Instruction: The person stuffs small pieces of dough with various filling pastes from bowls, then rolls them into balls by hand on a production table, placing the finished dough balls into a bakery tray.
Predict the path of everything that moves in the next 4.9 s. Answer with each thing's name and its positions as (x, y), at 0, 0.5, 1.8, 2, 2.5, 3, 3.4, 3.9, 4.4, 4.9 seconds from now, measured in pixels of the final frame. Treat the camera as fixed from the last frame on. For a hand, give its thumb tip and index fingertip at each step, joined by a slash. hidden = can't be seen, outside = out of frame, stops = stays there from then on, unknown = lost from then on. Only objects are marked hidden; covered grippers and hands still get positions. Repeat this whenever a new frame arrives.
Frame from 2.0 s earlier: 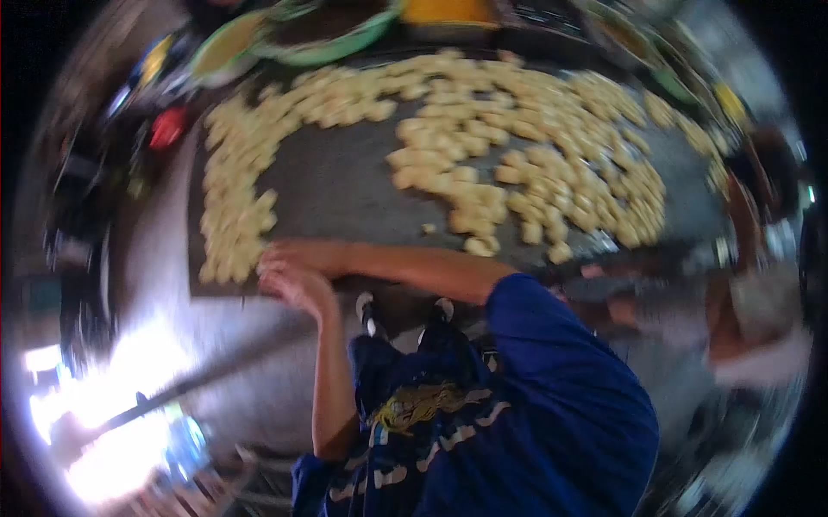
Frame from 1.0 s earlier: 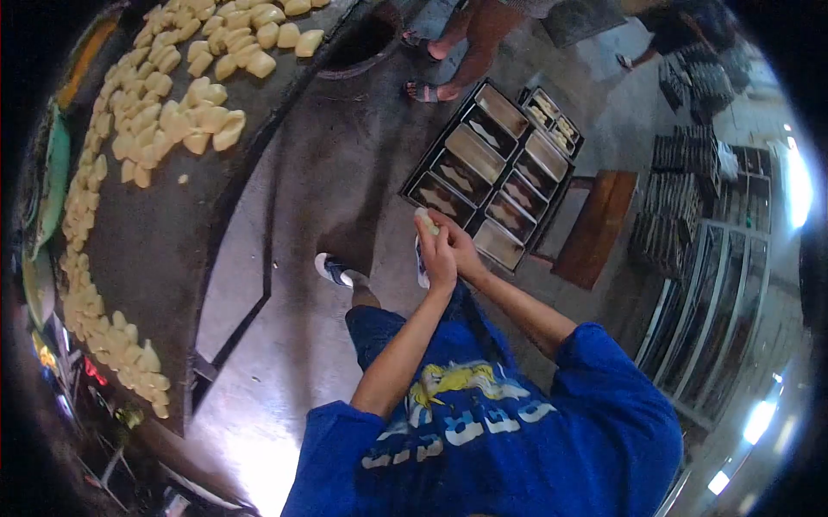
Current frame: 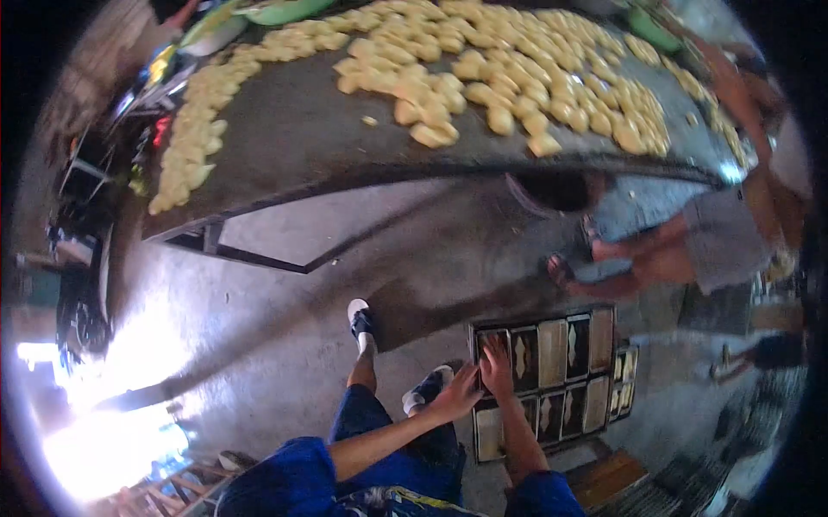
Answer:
pale dough piece: hidden hidden (203, 45) (204, 62) (238, 19) outside (215, 19) (260, 158) (279, 138) (205, 121)
left hand: (478, 389)/(472, 363) (248, 318)/(251, 305) (227, 22)/(230, 9) (220, 51)/(227, 48) (164, 119)/(169, 105) (159, 123)/(165, 112) (170, 102)/(185, 95) (238, 155)/(258, 156) (271, 146)/(293, 143) (213, 124)/(229, 111)
right hand: (483, 359)/(485, 340) (256, 192)/(256, 180) (228, 36)/(220, 44) (243, 23)/(221, 40) (250, 1)/outside outside outside/(213, 13) (284, 129)/(280, 133) (270, 175)/(252, 139) (216, 100)/(216, 90)

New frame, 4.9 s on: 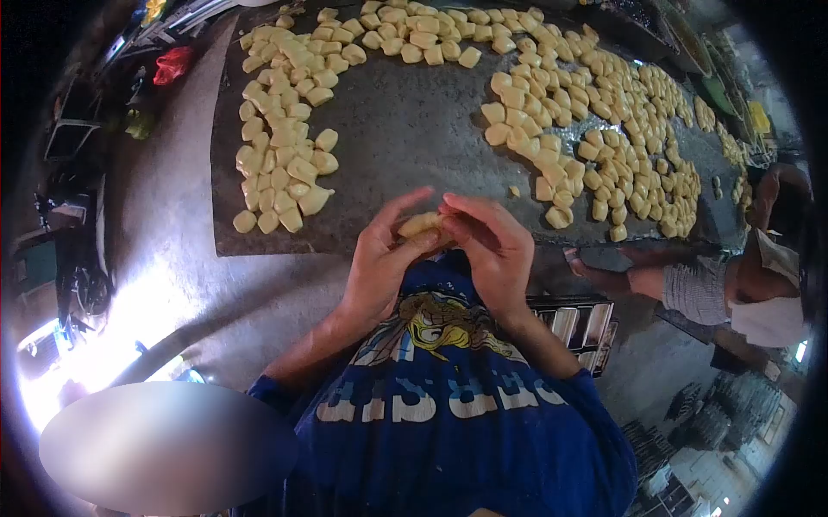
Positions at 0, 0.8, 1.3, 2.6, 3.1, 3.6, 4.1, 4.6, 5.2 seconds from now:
pale dough piece: (422, 227) (426, 247) (486, 268) (379, 203) stops
pale dough piece: (493, 112) (493, 112) (493, 112) (493, 112) (470, 212) (440, 190) (406, 166) (397, 22) outside
left hand: (432, 234)/(435, 206) (427, 244)/(441, 232) (479, 255)/(487, 247) (397, 248)/(397, 201) (465, 230)/(460, 206) (565, 276)/(568, 247) (432, 157)/(424, 124) (330, 189)/(326, 157) (309, 180)/(307, 153)
right hand: (449, 221)/(447, 205) (441, 264)/(435, 244) (488, 247)/(486, 253) (458, 146)/(463, 123) (486, 224)/(481, 201) (528, 273)/(524, 268) (468, 136)/(418, 133) outside outside

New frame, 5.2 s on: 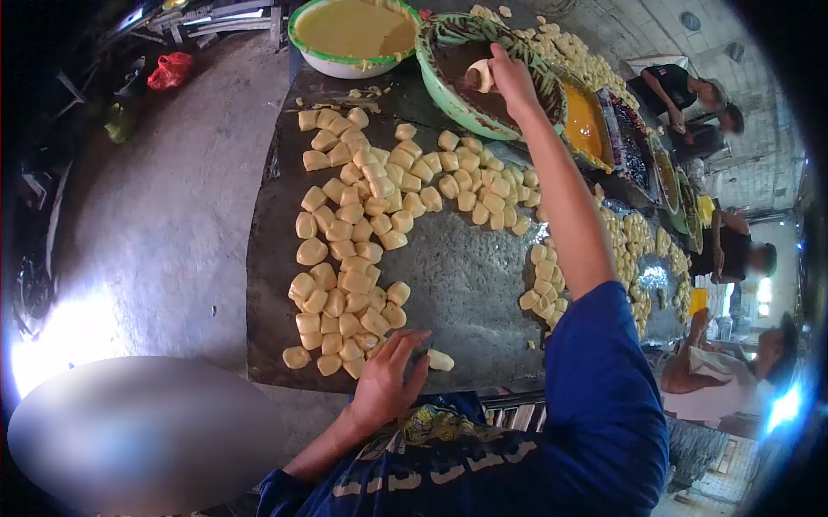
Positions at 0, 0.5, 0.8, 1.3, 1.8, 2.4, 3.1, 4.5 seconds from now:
pale dough piece: (480, 76) (509, 104) (502, 371) (530, 399) (528, 402) (506, 384) (539, 417) (436, 388)
left hand: (423, 361)/(424, 336) (446, 364)/(451, 349) (500, 371)/(508, 355) (531, 410)/(531, 398) (523, 412)/(531, 393) (507, 389)/(510, 377) (540, 419)/(543, 410) (440, 400)/(438, 376)
right hand: (494, 45)/(483, 73) (527, 80)/(511, 107) (529, 355)/(510, 362) (550, 404)/(551, 396) (539, 416)/(551, 410) (519, 405)/(524, 402) (558, 420)/(560, 414) (450, 400)/(456, 388)

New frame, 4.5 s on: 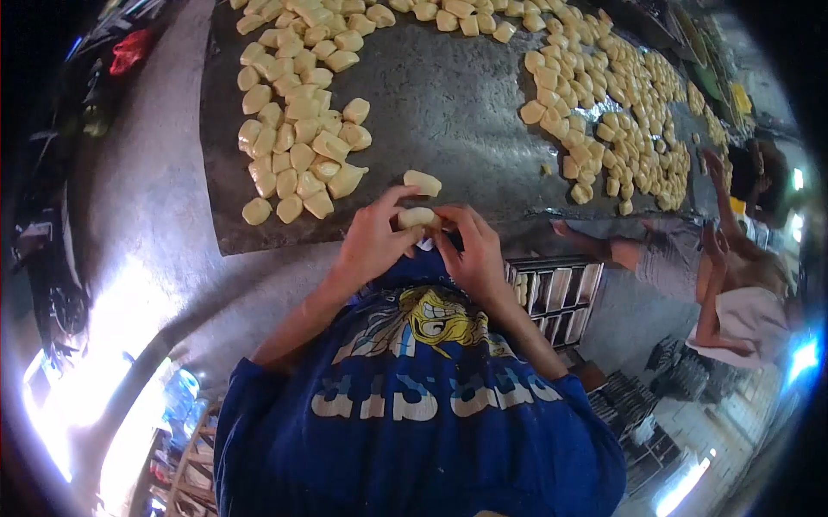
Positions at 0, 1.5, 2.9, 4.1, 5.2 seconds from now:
pale dough piece: (532, 112) (553, 199) hidden (519, 225) (489, 227)
left hand: (422, 232)/(418, 201) (574, 210)/(567, 191) (308, 164)/(311, 144) (505, 221)/(511, 213) (485, 222)/(484, 192)
right hand: (436, 231)/(439, 211) (580, 223)/(589, 203) outside (533, 211)/(515, 208) (510, 221)/(510, 205)

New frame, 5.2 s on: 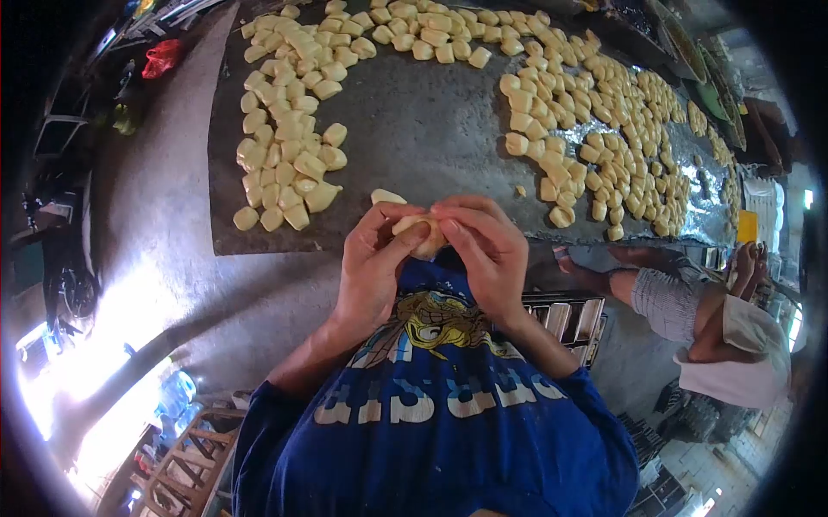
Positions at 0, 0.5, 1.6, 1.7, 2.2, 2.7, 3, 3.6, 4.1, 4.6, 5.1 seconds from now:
pale dough piece: (418, 233) (385, 212) (508, 285) (500, 286) (454, 250) (419, 223) stops
pale dough piece: (516, 143) (516, 143) (516, 143) (516, 143) (516, 143) (516, 143) (514, 171) (506, 236) (516, 256) outside outside
left hand: (418, 229)/(423, 202) (367, 213)/(385, 192) (509, 283)/(511, 266) (505, 280)/(507, 261) (462, 264)/(460, 240) (423, 260)/(422, 211) (436, 262)/(436, 216) (517, 256)/(507, 226) (572, 274)/(565, 241) (395, 137)/(366, 89) (337, 181)/(338, 163)
right hand: (441, 227)/(440, 211) (387, 253)/(364, 247) (520, 274)/(516, 269) (512, 272)/(507, 272) (470, 259)/(470, 249) (433, 236)/(431, 217) (496, 189)/(496, 160) (527, 255)/(524, 234) (556, 250)/(541, 250) outside outside

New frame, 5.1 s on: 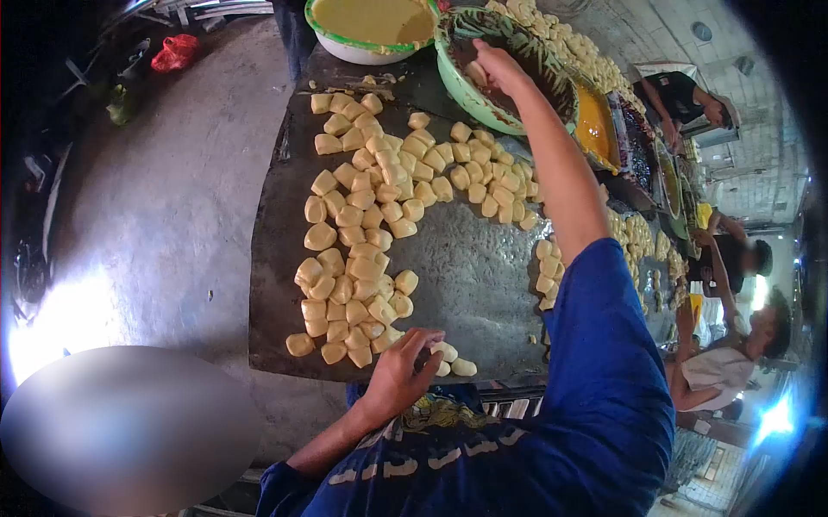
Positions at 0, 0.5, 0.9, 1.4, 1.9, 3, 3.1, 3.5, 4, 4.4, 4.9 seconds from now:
pale dough piece: (477, 74) (519, 152) (483, 386) (523, 412) (516, 399) (522, 411) (522, 412) (528, 416) (497, 386) (487, 347) (462, 352)
left hand: (440, 355)/(440, 337) (464, 343)/(472, 328) (490, 388)/(493, 377) (538, 413)/(540, 406) (531, 410)/(538, 391) (525, 412)/(527, 399) (532, 417)/(533, 404) (541, 421)/(540, 411) (512, 403)/(512, 384) (481, 391)/(483, 366) (470, 394)/(474, 373)
right hand: (472, 44)/(467, 62) (551, 118)/(526, 154) (502, 389)/(488, 383) (541, 426)/(551, 422) (539, 402)/(543, 395) (541, 429)/(543, 424) (548, 427)/(552, 418) (546, 412)/(539, 408) (515, 403)/(516, 392) (501, 368)/(505, 355) (480, 365)/(483, 357)

